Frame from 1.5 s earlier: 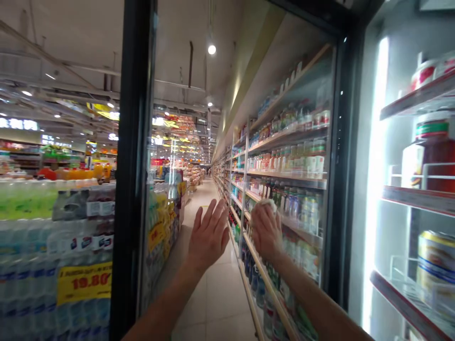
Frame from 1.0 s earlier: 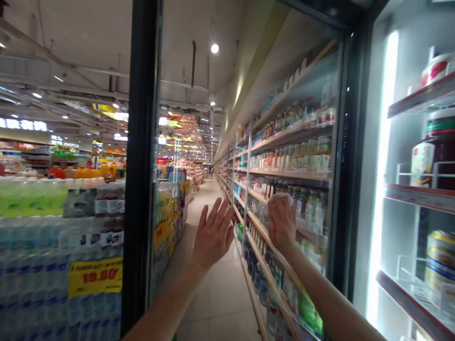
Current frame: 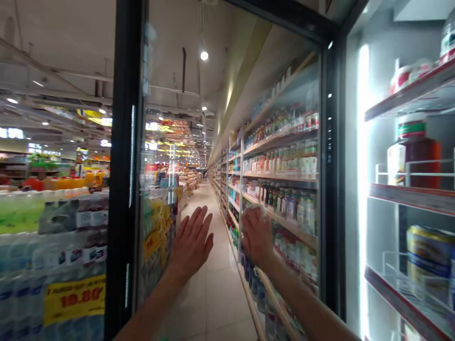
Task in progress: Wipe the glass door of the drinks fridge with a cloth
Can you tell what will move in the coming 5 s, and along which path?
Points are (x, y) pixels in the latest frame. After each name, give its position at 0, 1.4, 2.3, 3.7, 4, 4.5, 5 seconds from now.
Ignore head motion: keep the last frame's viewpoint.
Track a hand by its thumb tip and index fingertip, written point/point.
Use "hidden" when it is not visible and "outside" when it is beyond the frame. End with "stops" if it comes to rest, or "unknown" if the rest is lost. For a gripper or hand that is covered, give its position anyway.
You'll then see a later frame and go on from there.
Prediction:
crumpled white cloth: (255, 214) (277, 196) (254, 209) (260, 208) (252, 212) (278, 199) (257, 208)
right hand: (256, 224)/(255, 206) (258, 214)/(260, 196) (251, 222)/(246, 205) (254, 223)/(250, 206) (251, 224)/(246, 207) (259, 219)/(260, 200) (253, 222)/(251, 204)

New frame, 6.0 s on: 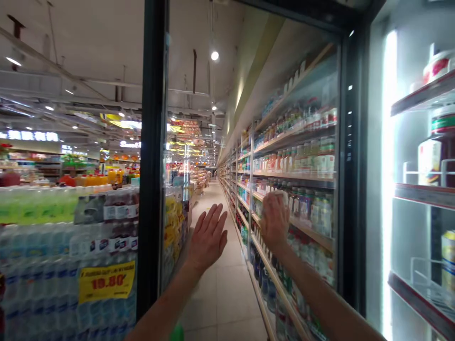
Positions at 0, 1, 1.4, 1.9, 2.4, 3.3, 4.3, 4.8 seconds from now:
crumpled white cloth: (277, 199) (231, 175) (249, 223) (244, 208) (207, 158) (236, 222) (225, 168) (247, 222)
left hand: (223, 229)/(228, 213) (230, 186)/(233, 175) (245, 229)/(247, 219) (233, 218)/(247, 205) (214, 193)/(225, 177) (221, 219)/(236, 209) (220, 194)/(229, 178) (234, 216)/(251, 209)

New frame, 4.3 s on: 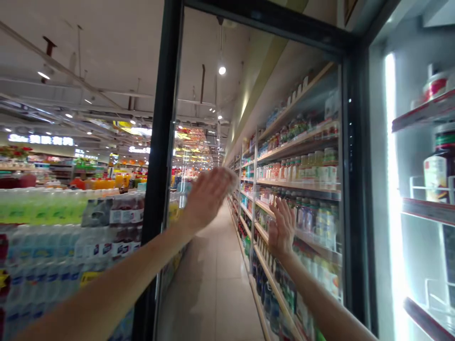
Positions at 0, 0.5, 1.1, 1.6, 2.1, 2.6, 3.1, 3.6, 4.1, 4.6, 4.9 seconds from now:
crumpled white cloth: (229, 179) (250, 234) (230, 184) (243, 229) (212, 168) (247, 223) (219, 153) (216, 146) (238, 152) (267, 128) (245, 134)
left hand: (223, 205)/(232, 189) (237, 227)/(254, 221) (223, 202)/(233, 187) (229, 230)/(246, 222) (219, 205)/(229, 188) (234, 214)/(248, 204) (237, 189)/(246, 172) (201, 190)/(197, 162) (219, 176)/(213, 154) stops
right hand: (272, 223)/(269, 207) (274, 225)/(275, 206) (275, 225)/(275, 207) (274, 224)/(273, 207) (274, 224)/(272, 207) (274, 224)/(272, 208) (273, 223)/(274, 206) (214, 164)/(212, 150) (253, 163)/(246, 152) (268, 145)/(262, 135) (252, 148)/(249, 146)

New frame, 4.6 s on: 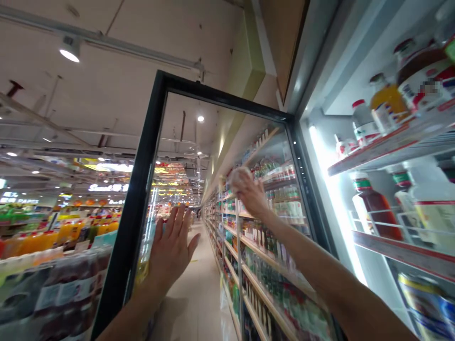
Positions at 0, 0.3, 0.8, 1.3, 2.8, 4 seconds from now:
crumpled white cloth: (240, 179) (222, 186) (206, 211) (254, 219) (261, 290) (292, 304)
left hand: (197, 233)/(192, 210) (196, 234)/(191, 211) (197, 234)/(191, 211) (198, 256)/(195, 231) (194, 337)/(195, 302) outside
right hand: (243, 194)/(237, 185) (229, 198)/(227, 195) (227, 217)/(220, 204) (247, 238)/(241, 222) (249, 324)/(242, 301) (270, 339)/(269, 308)

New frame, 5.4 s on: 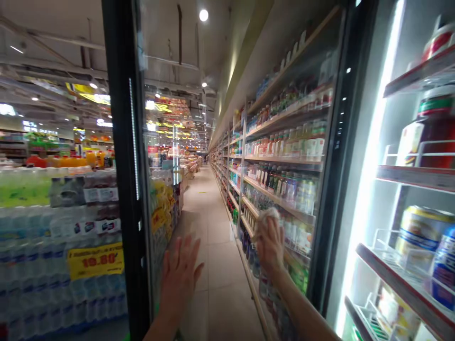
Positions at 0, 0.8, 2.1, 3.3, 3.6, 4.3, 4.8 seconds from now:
crumpled white cloth: (268, 220) (293, 207) (196, 239) (274, 142) (264, 165) (229, 156) (292, 113)
left hand: (197, 261)/(198, 243) (197, 261)/(194, 242) (179, 270)/(171, 248) (206, 187)/(196, 163) stops
right hand: (253, 239)/(251, 223) (262, 225)/(265, 207) (200, 249)/(187, 239) (258, 164)/(256, 146) (269, 175)/(265, 159) (248, 161)/(241, 145) (266, 135)/(264, 116)

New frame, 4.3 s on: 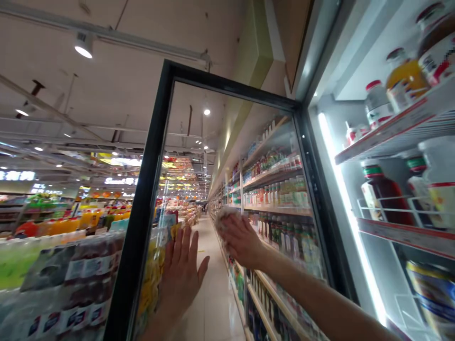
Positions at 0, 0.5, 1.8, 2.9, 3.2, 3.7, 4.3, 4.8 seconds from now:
crumpled white cloth: (227, 218) (274, 181) (186, 213) (273, 238) (302, 248) (260, 289) (305, 284) (254, 301)
right hand: (245, 222)/(237, 207) (257, 198)/(253, 183) (195, 226)/(184, 214) (262, 263)/(262, 243) (279, 269)/(281, 247) (270, 306)/(265, 284) (285, 312)/(285, 287) (265, 324)/(257, 298)

